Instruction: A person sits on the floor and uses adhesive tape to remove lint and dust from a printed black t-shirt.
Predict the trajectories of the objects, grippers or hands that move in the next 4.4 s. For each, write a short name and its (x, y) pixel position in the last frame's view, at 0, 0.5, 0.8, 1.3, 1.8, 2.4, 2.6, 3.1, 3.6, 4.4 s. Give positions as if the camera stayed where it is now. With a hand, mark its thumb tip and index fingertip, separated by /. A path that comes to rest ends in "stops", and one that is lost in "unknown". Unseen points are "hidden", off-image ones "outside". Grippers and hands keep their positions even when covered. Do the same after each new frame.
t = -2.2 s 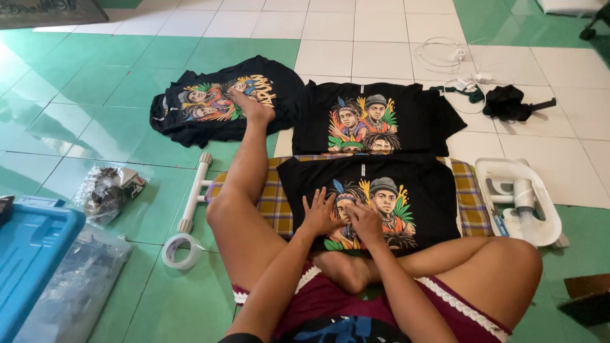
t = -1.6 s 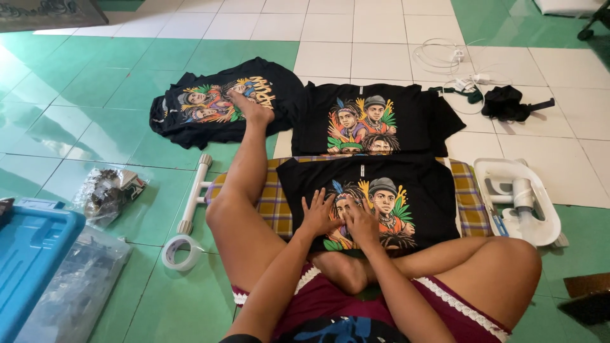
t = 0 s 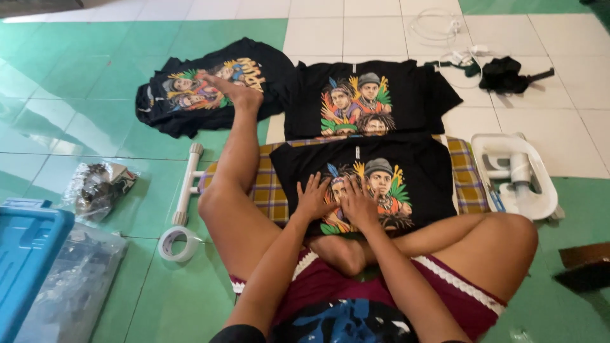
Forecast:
piece of clear adhesive tape: (351, 185) (358, 184) (352, 186) (361, 186) (367, 173) (365, 185) (364, 184) (371, 179) (372, 176) (364, 187)
right hand: (343, 197)/(346, 176) (339, 194)/(352, 170) (338, 197)/(347, 176) (347, 195)/(354, 178) (349, 184)/(362, 164) (351, 187)/(360, 169) (351, 189)/(355, 176) (360, 186)/(364, 174) (356, 184)/(361, 170) (353, 194)/(358, 184)

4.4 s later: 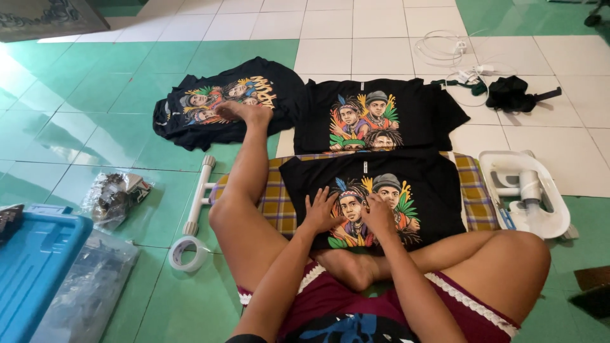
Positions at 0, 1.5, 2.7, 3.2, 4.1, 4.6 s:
piece of clear adhesive tape: (372, 200) (376, 196) (382, 191) (386, 190) (394, 196) (399, 195)
left hand: (346, 220)/(336, 194) (346, 218)/(337, 192) (344, 219)/(336, 192) (348, 219)/(324, 188) stops
right hand: (362, 207)/(366, 197) (363, 204)/(369, 190) (366, 201)/(377, 180) (366, 199)/(379, 179) (374, 200)/(392, 184) (379, 200)/(400, 182)

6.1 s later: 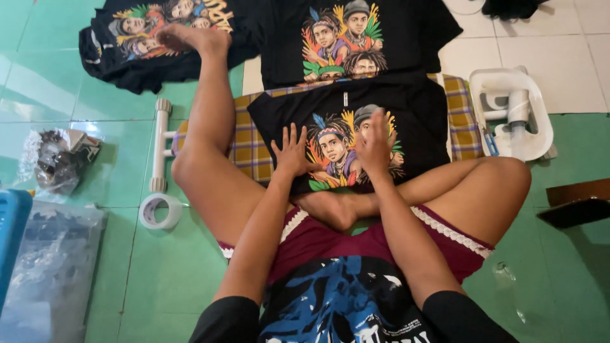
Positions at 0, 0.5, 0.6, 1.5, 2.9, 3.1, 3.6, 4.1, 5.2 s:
piece of clear adhesive tape: (376, 126) (365, 133) (356, 136) (348, 141) (345, 148) (345, 147) (369, 136) (363, 134) (463, 122)
right hand: (359, 135)/(374, 114) (337, 140)/(357, 116) (326, 148)/(348, 120) (345, 159)/(346, 124) (335, 152)/(339, 148) (340, 147)/(341, 145) (363, 130)/(364, 135) (356, 133)/(356, 131) (457, 118)/(459, 114)

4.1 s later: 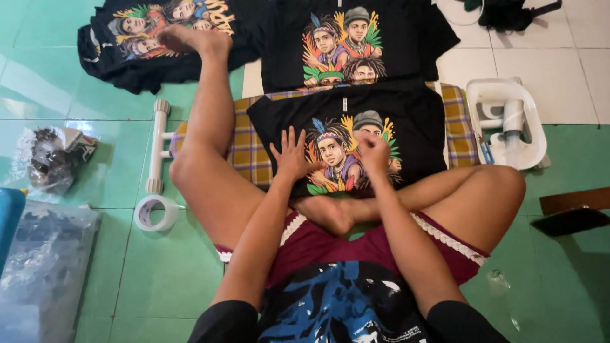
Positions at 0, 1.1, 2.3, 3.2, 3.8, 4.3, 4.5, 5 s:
black printed t-shirt: (352, 137) (352, 137) (352, 137) (354, 137) (353, 135) (354, 158) (349, 155) (344, 158)
piece of clear adhesive tape: (362, 138) (461, 128) hidden hidden hidden hidden hidden hidden
left hand: (324, 166)/(302, 131) (323, 166)/(302, 133) (315, 172)/(304, 142) (298, 178)/(286, 174) (274, 139)/(268, 135) (266, 121)/(274, 118) (282, 116)/(274, 114) (271, 127)/(272, 128)
right hand: (355, 137)/(355, 135) (455, 125)/(457, 121) (414, 141)/(415, 140) (432, 153)/(426, 156) (447, 135)/(444, 133) (471, 115)/(471, 116) (438, 112)/(439, 112) (407, 127)/(408, 125)

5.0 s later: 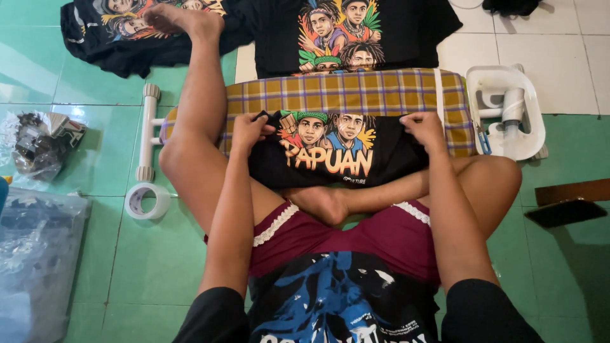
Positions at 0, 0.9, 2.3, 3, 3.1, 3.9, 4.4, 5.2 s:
black printed t-shirt: (338, 150) (334, 115) (348, 149) stops
piece of clear adhesive tape: hidden hidden (339, 129) (322, 140) (323, 135) (326, 135) (328, 139) (330, 142)
left hand: (264, 116)/(265, 116) (275, 130)/(258, 127) (301, 157)/(291, 123) (299, 162)/(280, 117) stops
right hand: (405, 118)/(405, 116) (402, 133)/(401, 132) (334, 127)/(334, 125) (309, 148)/(312, 132) (304, 153)/(307, 132) (306, 153)/(315, 126) (307, 154)/(314, 132) (305, 153)/(323, 123)

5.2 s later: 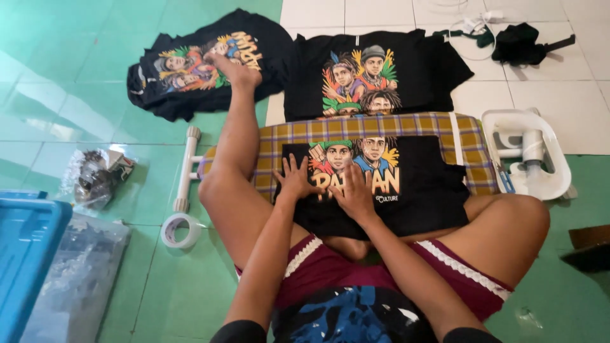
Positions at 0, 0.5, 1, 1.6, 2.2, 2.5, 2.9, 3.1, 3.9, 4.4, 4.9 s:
piece of clear adhesive tape: (351, 176) (352, 175) (351, 174) (351, 176) (351, 174) (335, 167) (333, 170) (332, 169) (331, 176) stops
left hand: (322, 192)/(304, 158) (321, 192)/(304, 157) (322, 192)/(305, 157) (321, 193)/(305, 157) (322, 192)/(305, 157) (330, 167)/(331, 159) (331, 171)/(333, 169) (331, 173)/(334, 173) (330, 176)/(331, 173) (330, 177)/(333, 172) (331, 185)/(332, 182)
right hand: (328, 186)/(345, 159) (328, 187)/(342, 161) (330, 188)/(340, 166) (330, 188)/(339, 166) (331, 188)/(339, 166) (333, 188)/(330, 167) (332, 184)/(329, 171) (331, 185)/(326, 173) (330, 189)/(328, 174) (332, 190)/(329, 173) (332, 187)/(330, 181)

